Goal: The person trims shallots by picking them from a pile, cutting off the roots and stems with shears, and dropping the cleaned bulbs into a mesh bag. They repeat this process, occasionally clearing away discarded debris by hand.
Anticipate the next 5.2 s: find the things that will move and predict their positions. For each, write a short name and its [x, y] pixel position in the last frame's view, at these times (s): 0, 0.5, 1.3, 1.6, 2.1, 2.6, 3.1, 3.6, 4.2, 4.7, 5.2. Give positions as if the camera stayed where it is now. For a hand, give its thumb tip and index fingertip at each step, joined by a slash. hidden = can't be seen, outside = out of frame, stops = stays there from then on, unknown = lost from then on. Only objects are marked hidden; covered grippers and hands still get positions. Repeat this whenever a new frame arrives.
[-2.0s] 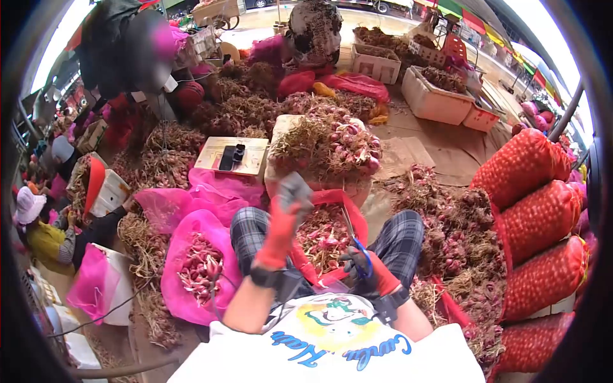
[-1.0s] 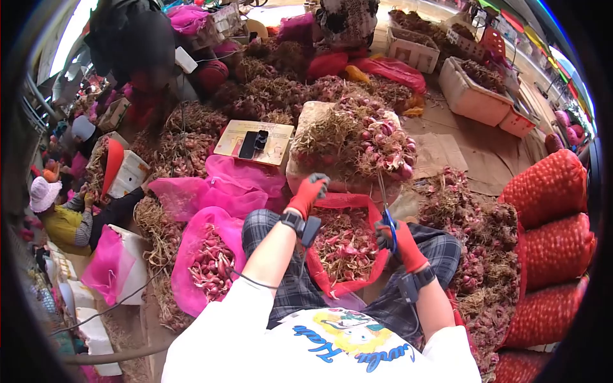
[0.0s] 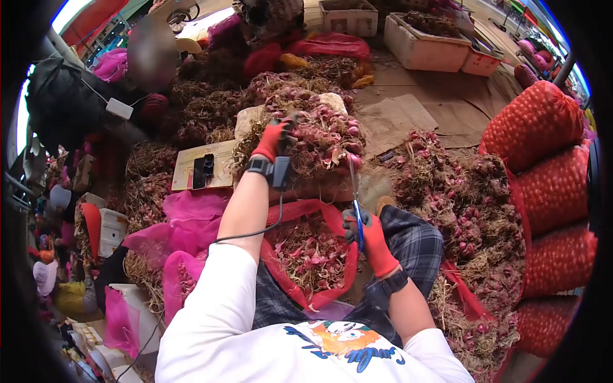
blue-handled shears: [356, 206] [332, 228] [326, 257] [333, 255] [327, 254] [312, 266] [326, 257] [326, 272] stops
small bunch of red shallots: [290, 123] [293, 245] [307, 276] [315, 276] [310, 277] [301, 272] [296, 270] [288, 260] [289, 253] [289, 254] [296, 261]
left hand: [291, 121]/[292, 124] [284, 239]/[293, 233] [298, 271]/[317, 273] [308, 281]/[317, 271] [307, 285]/[314, 274] [297, 269]/[306, 269] [287, 263]/[297, 264] [277, 258]/[284, 252] [284, 265]/[281, 249] [290, 265]/[289, 255] [297, 267]/[296, 259]
right hand: [350, 217]/[347, 216] [328, 240]/[326, 236] [320, 275]/[317, 271] [324, 268]/[321, 266] [320, 278]/[322, 275] [308, 285]/[306, 271] [323, 273]/[324, 264] [331, 286]/[339, 271] [324, 294]/[334, 280] stops

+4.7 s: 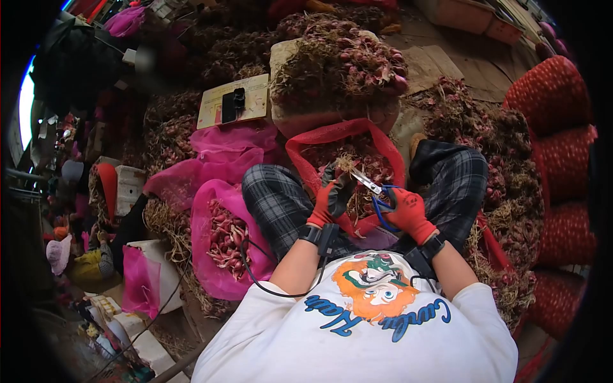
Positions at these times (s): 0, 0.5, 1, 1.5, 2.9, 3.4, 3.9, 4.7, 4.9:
blue-handled shears: [375, 190] [376, 193] [383, 191] [382, 196] [375, 190] [372, 163] [369, 166] [374, 193] [376, 195]
small bunch of red shallots: [341, 169] [347, 177] [343, 174] [345, 177] [345, 177] [358, 181] [352, 183] [341, 173] [340, 174]
left hand: [342, 181]/[342, 170] [348, 184]/[347, 176] [335, 176]/[334, 171] [336, 179]/[339, 175] [349, 181]/[347, 168] [357, 187]/[355, 171] [342, 174]/[353, 177] [334, 171]/[339, 164] [336, 171]/[339, 160]
right hand: [381, 210]/[391, 192] [377, 209]/[388, 196] [385, 207]/[390, 200] [386, 213]/[392, 202] [377, 206]/[387, 197] [368, 179]/[366, 176] [370, 183]/[374, 179] [377, 209]/[385, 200] [378, 212]/[388, 201]

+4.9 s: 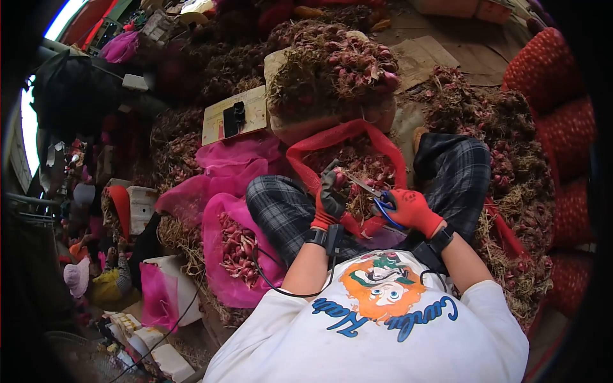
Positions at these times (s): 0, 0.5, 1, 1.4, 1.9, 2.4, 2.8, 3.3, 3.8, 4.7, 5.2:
blue-handled shears: [375, 194] [379, 198] [377, 195] [383, 185] [368, 168] [381, 164] [374, 182] [378, 195] [375, 174] [381, 171] [383, 174]
small bunch of red shallots: [338, 177] [343, 177] [342, 178] [345, 178] [356, 188] [365, 190] [341, 180] [343, 180] [362, 186] [367, 186] [370, 190]
left hand: [334, 175]/[336, 163] [339, 175]/[339, 162] [343, 185]/[340, 166] [343, 186]/[341, 165] [358, 198]/[356, 171] [361, 190]/[367, 184] [331, 175]/[334, 170] [343, 180]/[342, 170] [365, 198]/[364, 180] [365, 198]/[364, 179] [368, 204]/[372, 182]
right hand: [379, 211]/[389, 200] [380, 210]/[388, 204] [381, 212]/[387, 202] [382, 203]/[386, 193] [365, 183]/[363, 174] [374, 182]/[372, 174] [374, 197]/[383, 187] [383, 206]/[385, 194] [375, 191]/[374, 181] [374, 186]/[374, 177] [376, 188]/[376, 183]

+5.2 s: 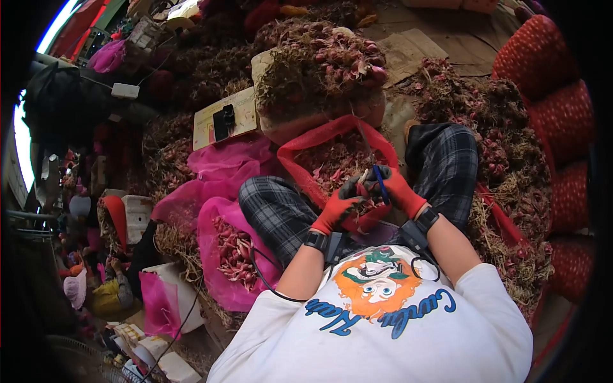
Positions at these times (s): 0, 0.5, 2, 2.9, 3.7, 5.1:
blue-handled shears: [375, 169] [374, 170] [380, 162] [360, 160] [363, 150] [362, 155]
small bunch of red shallots: [363, 186] [362, 179] [350, 176] [346, 174] [339, 166] [351, 177]
left hand: [362, 200]/[364, 177] [362, 195]/[362, 177] [345, 176]/[348, 170] [344, 170]/[350, 176] [328, 162]/[343, 174] [342, 175]/[343, 172]
right hand: [369, 184]/[368, 178] [372, 180]/[372, 170] [369, 174]/[366, 171] [353, 172]/[350, 175] [350, 161]/[346, 161] [368, 169]/[360, 175]

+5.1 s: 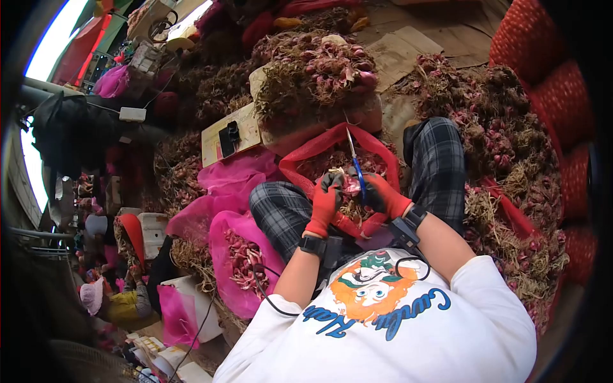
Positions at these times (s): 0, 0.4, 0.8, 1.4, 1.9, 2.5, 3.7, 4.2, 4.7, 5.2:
blue-handled shears: [355, 161] [359, 159] [362, 161] [365, 145] [327, 51] [338, 63] stops
small bunch of red shallots: [347, 184] [348, 178] [348, 177] [347, 155] [317, 161] [324, 161] [342, 158] [343, 168] [346, 176] [347, 178]
left hand: [338, 182]/[339, 180] [344, 190]/[336, 178] [338, 181]/[336, 177] [338, 160]/[337, 154] [309, 161]/[313, 160] [324, 163]/[322, 159] [341, 174]/[334, 161] [338, 179]/[341, 166] [345, 189]/[348, 178] [343, 183]/[343, 178]
right hand: [361, 174]/[355, 181] [362, 173]/[355, 176] [359, 171]/[350, 175] [355, 161]/[353, 158] [339, 72]/[346, 56] [324, 153]/[318, 161] [360, 138]/[346, 144] [348, 161]/[347, 166] [350, 177]/[348, 177] [359, 170]/[351, 168]

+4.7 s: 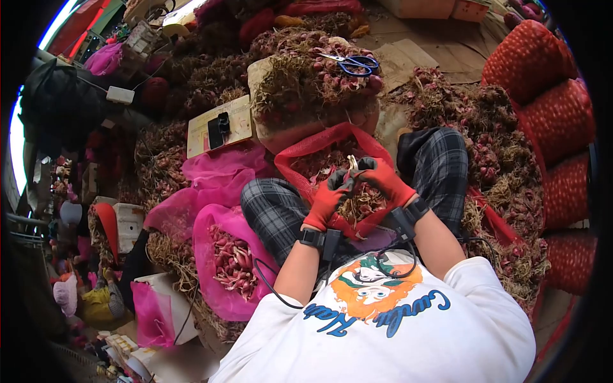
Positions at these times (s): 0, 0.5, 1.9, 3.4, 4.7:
small bunch of red shallots: [351, 173] [353, 175] [343, 174] [336, 177] [342, 181]
left hand: [349, 187]/[352, 176] [350, 179]/[349, 175] [344, 184]/[347, 175] [336, 172]/[341, 170] [342, 178]/[347, 173]
right hand: [357, 174]/[354, 174] [366, 167]/[358, 165] [355, 168]/[350, 161] [353, 164]/[357, 167] [353, 172]/[353, 166]

